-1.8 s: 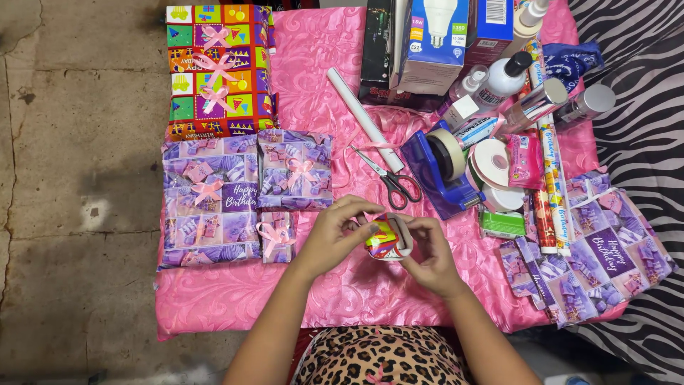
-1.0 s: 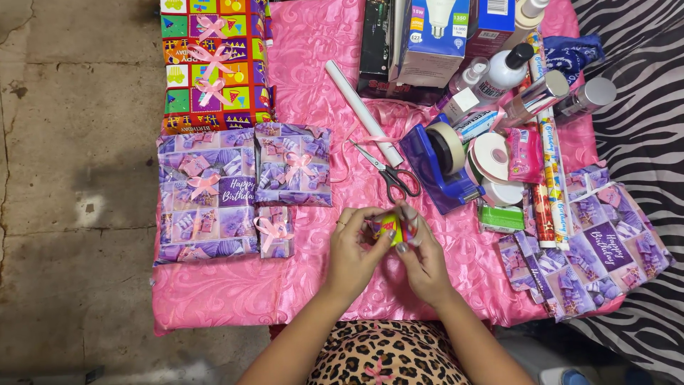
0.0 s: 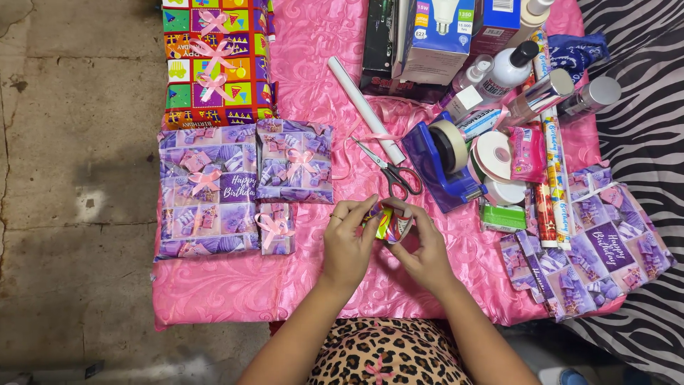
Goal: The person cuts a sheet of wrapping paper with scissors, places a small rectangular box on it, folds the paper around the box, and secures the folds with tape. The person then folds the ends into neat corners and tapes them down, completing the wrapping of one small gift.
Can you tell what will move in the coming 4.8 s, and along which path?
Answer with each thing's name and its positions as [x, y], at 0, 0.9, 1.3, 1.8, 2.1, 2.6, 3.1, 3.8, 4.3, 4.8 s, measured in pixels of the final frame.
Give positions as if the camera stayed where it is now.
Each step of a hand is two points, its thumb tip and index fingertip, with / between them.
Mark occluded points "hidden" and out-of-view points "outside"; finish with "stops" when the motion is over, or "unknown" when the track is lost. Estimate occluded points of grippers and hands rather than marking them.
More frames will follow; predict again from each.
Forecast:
small box in multicolored birthday wrapping paper: [388, 224] [388, 228] [391, 223] [387, 207] [387, 207] [392, 215] [394, 211] [394, 219] [391, 210] [380, 209]
left hand: [375, 218]/[375, 196] [383, 227]/[389, 196] [386, 221]/[383, 200] [383, 208]/[374, 178] [383, 197]/[383, 170] [391, 200]/[394, 194] [402, 204]/[397, 196] [387, 202]/[390, 194] [389, 217]/[388, 192] [379, 234]/[373, 204]
right hand: [389, 243]/[394, 202] [396, 244]/[393, 207] [388, 246]/[401, 200] [391, 226]/[388, 186] [389, 228]/[387, 187] [386, 232]/[385, 201] [387, 231]/[383, 205] [384, 230]/[384, 196] [383, 228]/[395, 189] [377, 240]/[397, 214]

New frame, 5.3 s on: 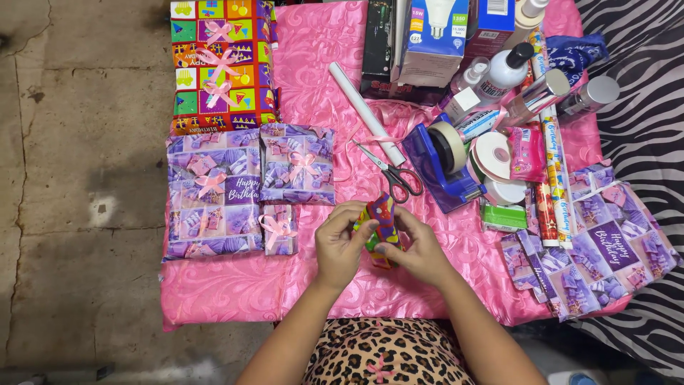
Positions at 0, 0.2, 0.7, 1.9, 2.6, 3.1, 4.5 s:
small box in multicolored birthday wrapping paper: [379, 229] [384, 240] [391, 226] [410, 240] [394, 236] [420, 240] [393, 258]
left hand: [374, 226]/[373, 219] [377, 233]/[370, 222] [399, 251]/[387, 232] [399, 243]/[398, 237] [379, 212]/[385, 219] [410, 249]/[403, 244] [387, 253]/[386, 239]
right hand: [378, 249]/[382, 208] [380, 255]/[381, 219] [395, 243]/[402, 204] [405, 263]/[406, 222] [395, 258]/[395, 218] [409, 259]/[415, 221] [414, 291]/[407, 231]

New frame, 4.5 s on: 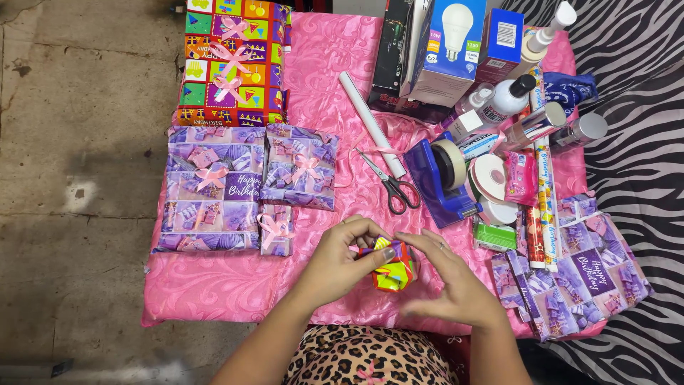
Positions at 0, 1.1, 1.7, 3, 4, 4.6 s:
small box in multicolored birthday wrapping paper: [392, 265] [411, 284] [436, 296] [413, 264] [415, 225] [442, 226]
left hand: [387, 259]/[387, 246] [387, 246]/[383, 223] [388, 280]/[388, 266] [373, 307]/[376, 288] [401, 273]/[401, 225] [378, 253]/[368, 225]
right hand: [407, 300]/[405, 241] [427, 295]/[402, 259] [466, 296]/[415, 272] [416, 283]/[420, 239] [437, 231]/[411, 220] [451, 242]/[432, 216]

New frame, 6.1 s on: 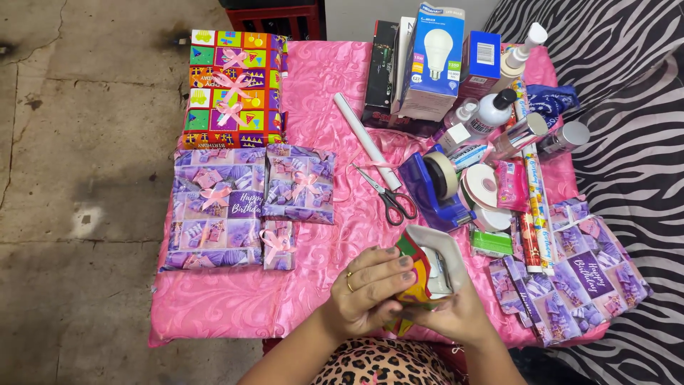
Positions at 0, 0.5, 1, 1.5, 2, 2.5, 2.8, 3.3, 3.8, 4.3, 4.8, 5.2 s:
small box in multicolored birthday wrapping paper: [426, 273] [431, 285] [415, 286] [420, 275] [419, 274] [401, 300] [397, 288] [367, 249] [376, 232] [378, 237] [367, 237] [371, 247]
left hand: [402, 304]/[408, 277] [414, 316]/[422, 293] [411, 320]/[419, 301] [417, 305]/[424, 294] [416, 299]/[419, 287] [406, 307]/[418, 279] [387, 266]/[394, 249] [370, 239]/[375, 227] [378, 227]/[382, 198] [369, 239]/[369, 208] [355, 232]/[343, 207] [341, 224]/[339, 207]
right hand: [399, 314]/[417, 236] [411, 329]/[415, 255] [406, 316]/[407, 266] [404, 308]/[412, 256] [404, 305]/[414, 251] [408, 328]/[395, 273] [406, 312]/[393, 252] [382, 272]/[381, 253] [376, 256]/[380, 239] [377, 257]/[389, 231] [379, 277]/[398, 219] [398, 287]/[398, 239]

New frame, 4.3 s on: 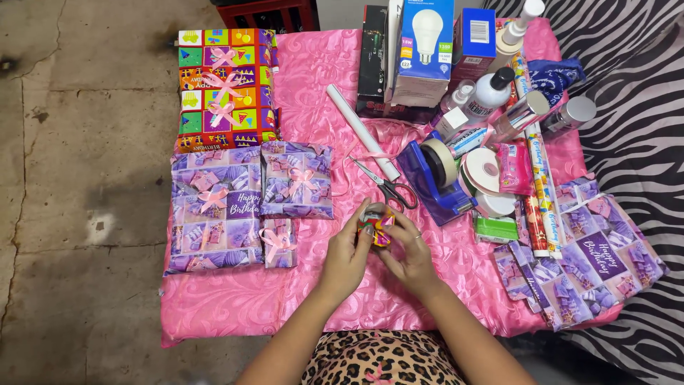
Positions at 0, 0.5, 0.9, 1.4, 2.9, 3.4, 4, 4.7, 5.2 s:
small box in multicolored birthday wrapping paper: [377, 230] [365, 232] [368, 241] [369, 252] [398, 263] [400, 250] [435, 237] [434, 237] [404, 279]
left hand: [368, 233]/[367, 202] [352, 228]/[339, 202] [338, 220]/[336, 202] [351, 237]/[325, 201] [382, 271]/[382, 256] [410, 278]/[395, 251] [415, 270]/[389, 246] [393, 254]/[397, 253] [394, 279]/[403, 229]
right hand: [378, 250]/[388, 224] [379, 271]/[395, 211] [397, 281]/[394, 232] [395, 275]/[394, 254] [395, 273]/[410, 239] [399, 265]/[419, 237] [425, 249]/[434, 236] [431, 241]/[433, 235] [404, 290]/[399, 251]

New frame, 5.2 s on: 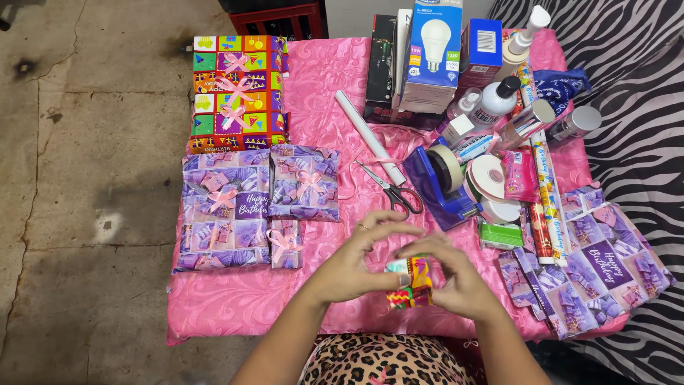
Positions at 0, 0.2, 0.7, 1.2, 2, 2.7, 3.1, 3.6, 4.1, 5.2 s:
small box in multicolored birthday wrapping paper: [410, 282] [402, 286] [423, 310] [436, 308] [413, 291] [372, 243] [380, 240] [381, 248] [380, 251] [397, 262]
left hand: [400, 281]/[410, 232] [393, 285]/[420, 265] [405, 301]/[417, 286] [421, 311]/[432, 286] [413, 321]/[412, 291] [335, 258]/[317, 241] [352, 266]/[324, 246] [387, 268]/[387, 244] [386, 269]/[382, 244] [402, 278]/[392, 250]
right hand: [410, 293]/[406, 255] [418, 305]/[391, 264] [449, 319]/[414, 297] [456, 312]/[417, 276] [440, 294]/[405, 252] [393, 267]/[400, 244] [414, 253]/[406, 240] [405, 271]/[412, 248] [383, 277]/[390, 272] [474, 212]/[470, 206]

